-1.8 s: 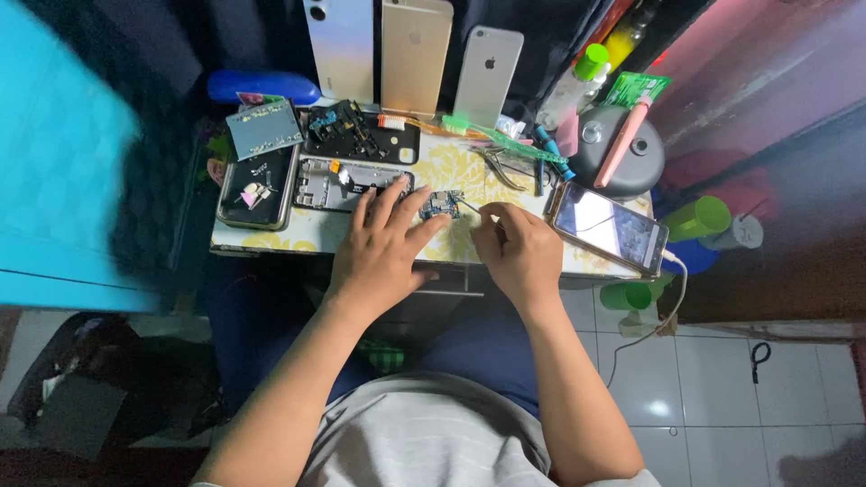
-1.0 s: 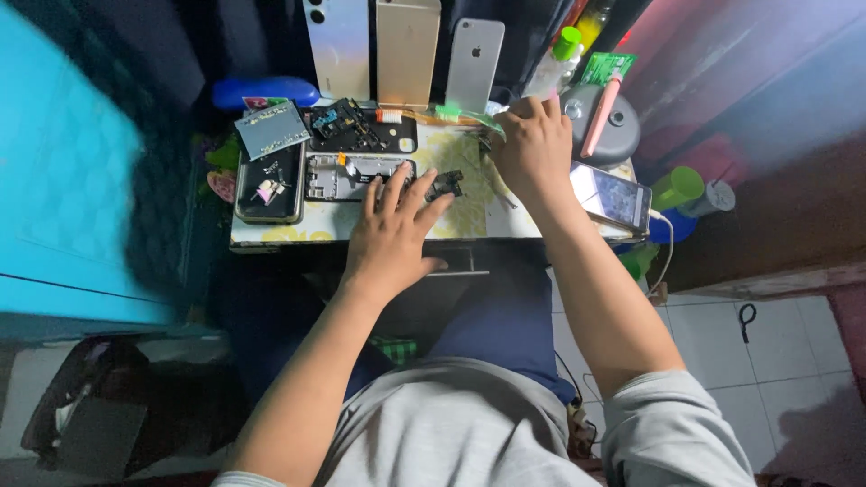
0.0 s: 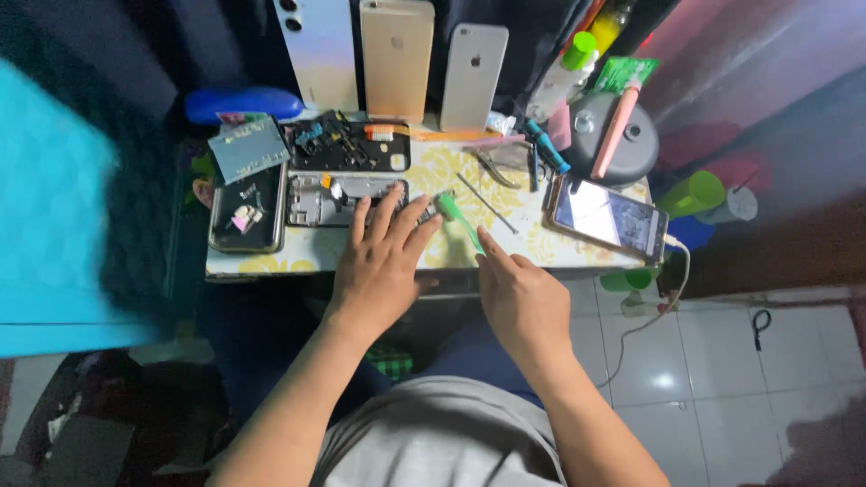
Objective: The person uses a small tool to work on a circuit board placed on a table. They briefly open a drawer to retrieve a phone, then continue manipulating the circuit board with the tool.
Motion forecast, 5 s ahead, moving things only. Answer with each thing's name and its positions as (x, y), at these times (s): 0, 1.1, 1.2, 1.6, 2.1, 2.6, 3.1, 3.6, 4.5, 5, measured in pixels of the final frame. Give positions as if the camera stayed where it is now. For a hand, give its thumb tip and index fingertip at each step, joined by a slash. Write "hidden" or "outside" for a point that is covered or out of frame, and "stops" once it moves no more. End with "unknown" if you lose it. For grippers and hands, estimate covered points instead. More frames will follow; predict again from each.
green toothbrush: (472, 237) (469, 235) (474, 221) (463, 236) (470, 231) (482, 193) (470, 157) stops
dark drawer with metal handle: (440, 285) (440, 285) (440, 285) (440, 285) (440, 285) (440, 285) (440, 285) (440, 285) (434, 301) (445, 334)
left hand: (436, 282)/(437, 221) (420, 277)/(441, 223) (422, 276)/(441, 224) (418, 274)/(440, 222) (432, 279)/(438, 224) (437, 286)/(441, 220) (435, 290)/(443, 225) (438, 283)/(445, 219) (382, 289)/(381, 277) (377, 305)/(357, 288)
right hand: (485, 263)/(479, 236) (485, 263)/(481, 234) (490, 242)/(486, 212) (482, 261)/(474, 230) (486, 256)/(482, 226) (503, 217)/(503, 200) (488, 181)/(493, 165) (484, 325)/(477, 321) (441, 324)/(433, 322) (434, 365)/(424, 345)

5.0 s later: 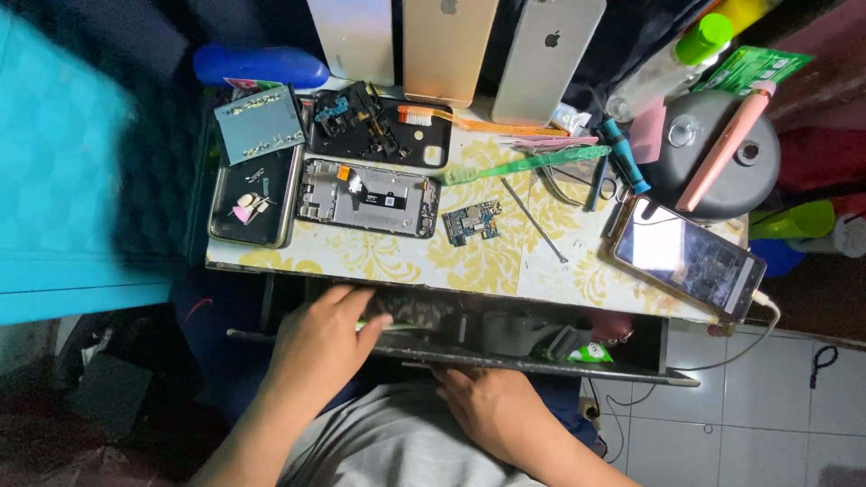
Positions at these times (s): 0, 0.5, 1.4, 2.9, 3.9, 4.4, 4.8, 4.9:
dark drawer with metal handle: (460, 357) (464, 386) (464, 400) (564, 396) (473, 308) (465, 299) stops
left hand: (388, 319)/(370, 293) (381, 302)/(379, 312) outside/(438, 458) outside/(638, 477) (543, 345)/(591, 337) (539, 331)/(584, 326) (560, 364)/(576, 336) (537, 329)/(533, 297)
right hand: (442, 391)/(434, 366) (537, 371)/(527, 344) (584, 388)/(579, 359) outside unknown

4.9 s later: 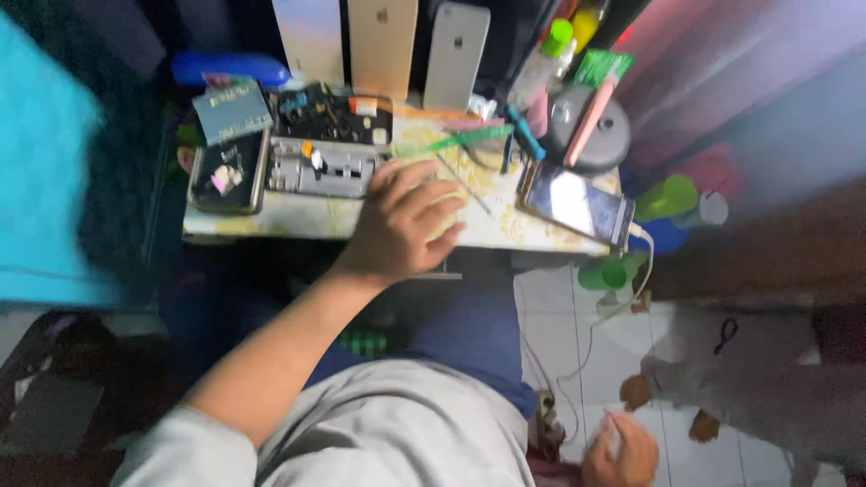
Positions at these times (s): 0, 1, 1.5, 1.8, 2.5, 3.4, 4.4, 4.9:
left hand: (464, 227)/(460, 209) (409, 174)/(413, 161) (413, 173)/(406, 175) (411, 176)/(406, 178) (416, 197)/(408, 174) (420, 250)/(416, 188) stops
right hand: (604, 396)/(598, 383) (460, 196)/(460, 194) (454, 191)/(442, 189) (449, 191)/(445, 177) (450, 193)/(443, 187) (444, 187)/(439, 191) (446, 188)/(442, 189) (449, 192)/(443, 191)

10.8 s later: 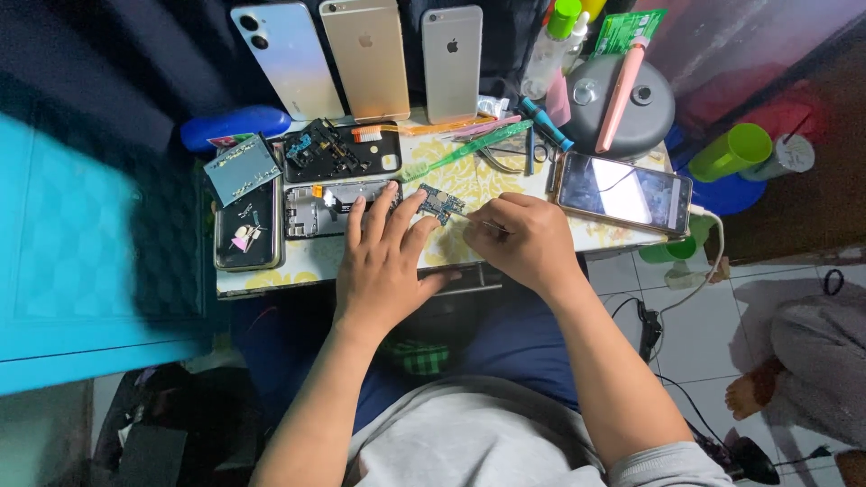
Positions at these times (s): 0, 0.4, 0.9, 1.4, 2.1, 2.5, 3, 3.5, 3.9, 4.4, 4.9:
left hand: (464, 272)/(434, 227) (464, 270)/(436, 226) (460, 268)/(438, 225) (458, 266)/(435, 218) (461, 270)/(432, 211) (455, 269)/(433, 212) (457, 270)/(433, 211) (455, 270)/(433, 211) (458, 270)/(433, 212) (456, 271)/(433, 211) (447, 271)/(434, 211)

